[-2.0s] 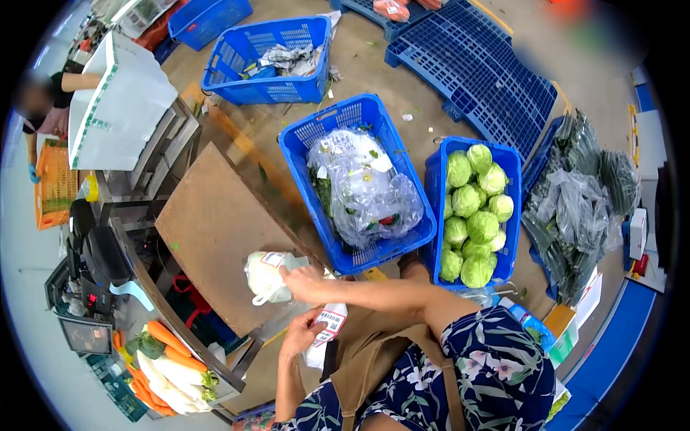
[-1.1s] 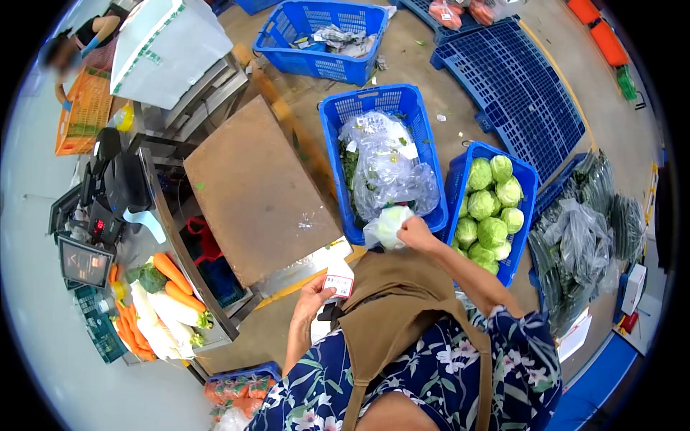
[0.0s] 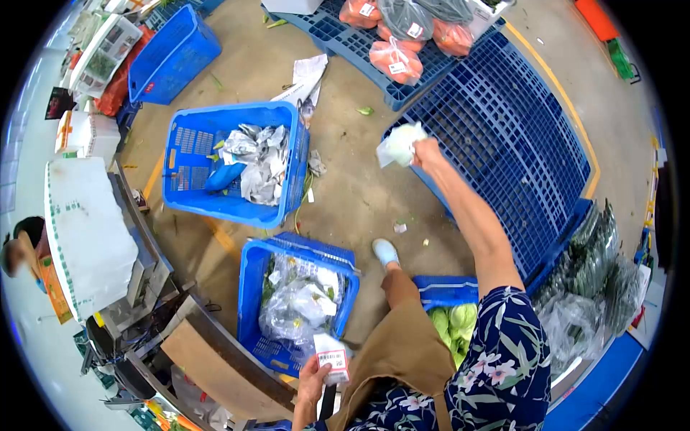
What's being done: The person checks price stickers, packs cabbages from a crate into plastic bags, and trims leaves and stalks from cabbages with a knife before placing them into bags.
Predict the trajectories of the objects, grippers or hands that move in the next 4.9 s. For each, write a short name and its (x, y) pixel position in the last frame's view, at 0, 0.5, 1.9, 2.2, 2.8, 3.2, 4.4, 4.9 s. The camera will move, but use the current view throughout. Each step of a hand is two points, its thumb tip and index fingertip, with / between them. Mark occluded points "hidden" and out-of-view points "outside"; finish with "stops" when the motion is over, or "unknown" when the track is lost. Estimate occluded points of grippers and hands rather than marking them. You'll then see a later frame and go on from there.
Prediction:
small bagged cabbage: (402, 144) (367, 23) (294, 75) (294, 75) (300, 96) (291, 34) (192, 126) hidden
strip of price stickers: (332, 359) (338, 324) (323, 343) (306, 309) (308, 189) (316, 176) (245, 337) outside
left hand: (330, 366)/(327, 355) (338, 329)/(330, 325) (322, 355)/(318, 343) (304, 314)/(302, 304) (306, 190)/(304, 193) (313, 177)/(312, 179) (246, 347)/(239, 336) outside
right hand: (413, 142)/(412, 148) (384, 29)/(383, 28) (366, 182)/(370, 177) (353, 132)/(374, 119) (327, 147)/(331, 145) (331, 82)/(334, 84) (239, 324)/(247, 325) outside

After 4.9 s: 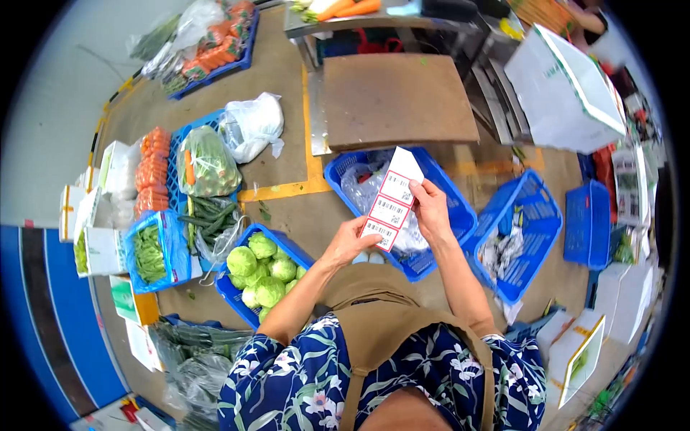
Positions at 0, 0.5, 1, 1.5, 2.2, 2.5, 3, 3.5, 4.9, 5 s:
strip of price stickers: (392, 200) (312, 70) outside outside hidden hidden hidden hidden hidden hidden
left hand: (383, 236)/(384, 222) (278, 195)/(281, 193) (216, 103)/(220, 103) (243, 44)/(247, 46) outside/(272, 0) outside/(289, 0) (223, 2)/(214, 6) (201, 9)/(201, 9) (190, 21)/(190, 20) (194, 22)/(194, 21)
right hand: (413, 182)/(406, 182) (350, 69)/(346, 71) (371, 5)/(384, 1) (398, 5)/(405, 8) outside outside outside outside outside outside

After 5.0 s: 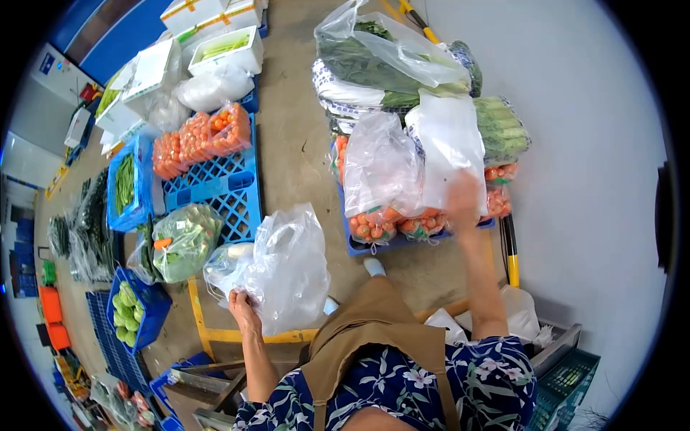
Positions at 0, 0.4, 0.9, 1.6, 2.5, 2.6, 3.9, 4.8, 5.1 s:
crumpled clear plastic bag: (289, 269) (283, 305) (253, 386) outside outside stops
large clear plastic bag: (381, 165) (369, 164) (259, 229) (177, 319) (171, 371) (173, 372) (131, 357) (120, 358) (123, 352)
left hand: (243, 292)/(243, 293) (252, 346)/(254, 347) outside outside (172, 404)/(172, 405) (169, 406)/(166, 404) (140, 401)/(139, 398) (124, 395)/(126, 395) (131, 412)/(131, 408)
right hand: (453, 187)/(457, 175) (395, 164)/(394, 157) (295, 232)/(289, 231) (174, 310)/(168, 308) (174, 355)/(169, 360) (181, 335)/(180, 340) (122, 325)/(127, 318) (94, 334)/(97, 329) (102, 361)/(101, 355)

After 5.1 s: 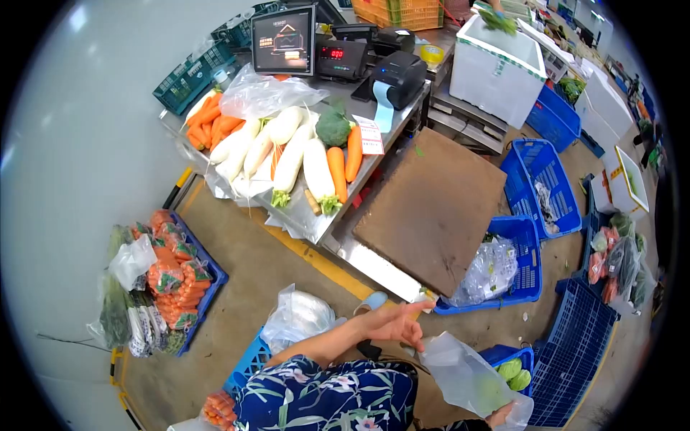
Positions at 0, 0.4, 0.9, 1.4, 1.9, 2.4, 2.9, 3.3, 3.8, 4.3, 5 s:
large clear plastic bag: (472, 379) (486, 362) (497, 351) (486, 329) (458, 375) (473, 376) (470, 382) (471, 379) (478, 389) (485, 383) (472, 379)
green cabbage: (475, 404) (475, 404) (475, 404) (475, 404) (475, 404) (475, 404) (475, 404) (473, 406) (474, 407) (463, 413) (469, 374)
left hand: (406, 302)/(435, 307) (434, 326)/(449, 294) (431, 331)/(448, 307) (452, 267)/(456, 273) (436, 309)/(429, 318) (461, 342)/(458, 352) (465, 351)/(463, 358) (471, 358)/(471, 368) (486, 370)/(484, 379) (485, 370)/(481, 380) (464, 378)/(461, 390)
right hand: (516, 392)/(517, 397) (510, 337)/(514, 345) (513, 321)/(516, 329) (519, 338)/(520, 345) (484, 425)/(482, 429) (483, 381)/(483, 378) (477, 409)/(491, 419) (486, 411)/(479, 415) (484, 416)/(479, 416) (480, 419)/(479, 408) (505, 394)/(501, 389)

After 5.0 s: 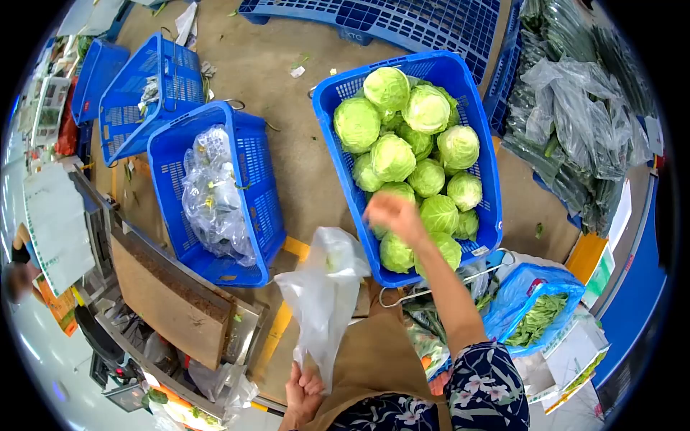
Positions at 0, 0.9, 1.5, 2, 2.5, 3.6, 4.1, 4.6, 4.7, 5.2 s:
large clear plastic bag: (323, 296) (318, 275) (322, 279) (326, 278) (320, 271) (315, 282) (320, 274) (313, 280) (311, 277) (307, 278)
pale green cabbage: (392, 158) (393, 213) (330, 280) hidden hidden hidden hidden hidden hidden hidden
green cabbage: (440, 254) (440, 254) (440, 254) (435, 255) (424, 249) (306, 277) hidden hidden hidden hidden
green cabbage: (439, 214) (439, 214) (439, 214) (439, 214) (439, 214) (439, 214) (435, 217) (368, 288) (337, 304) (296, 261)
left hand: (290, 362)/(300, 382) (278, 335)/(301, 353) (289, 345)/(302, 362) (285, 341)/(299, 355) (292, 327)/(309, 327) (277, 343)/(285, 326) (293, 332)/(297, 320) (297, 336)/(296, 321) (297, 338)/(297, 324) (290, 342)/(288, 329)
right hand: (371, 215)/(367, 203) (422, 213)/(396, 202) (354, 278)/(364, 257) (446, 252)/(451, 231) (438, 245)/(439, 227) (409, 229)/(438, 213) (429, 214)/(456, 204) (389, 281)/(377, 263) (350, 293)/(339, 282) (326, 277)/(328, 270)

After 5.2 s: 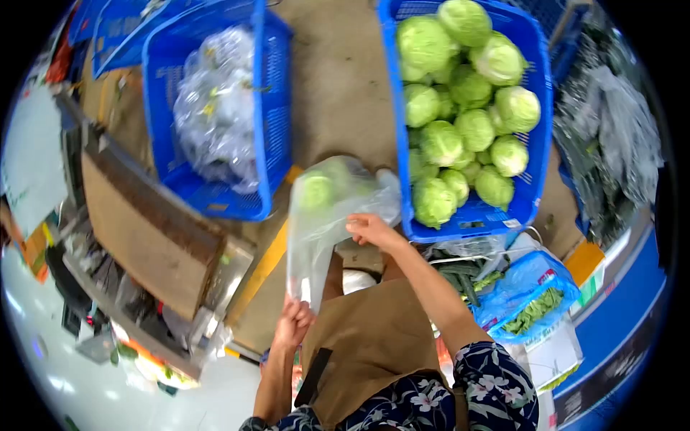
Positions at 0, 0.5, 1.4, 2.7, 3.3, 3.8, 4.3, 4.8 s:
large clear plastic bag: (329, 215) (339, 200) (330, 201) (331, 219) (339, 223) (337, 222) (318, 228) (319, 218)
pale green cabbage: (465, 22) (464, 17) (391, 225) (340, 203) hidden hidden hidden hidden
leafy green cabbage: (433, 201) (433, 201) (433, 201) (433, 201) (431, 201) (444, 200) (326, 250) (325, 220)
left hand: (297, 300)/(294, 281) (306, 284)/(302, 266) (293, 281)/(302, 264) (290, 299)/(294, 286) (306, 293)/(310, 280) (305, 289)/(307, 275) (280, 301)/(286, 286) (279, 298)/(284, 287)
right hand: (352, 218)/(351, 209) (442, 6)/outside (411, 199)/(377, 192) (422, 204)/(452, 176) (438, 192)/(449, 185) (465, 201)/(461, 184) (338, 231)/(331, 235) (409, 199)/(412, 191)

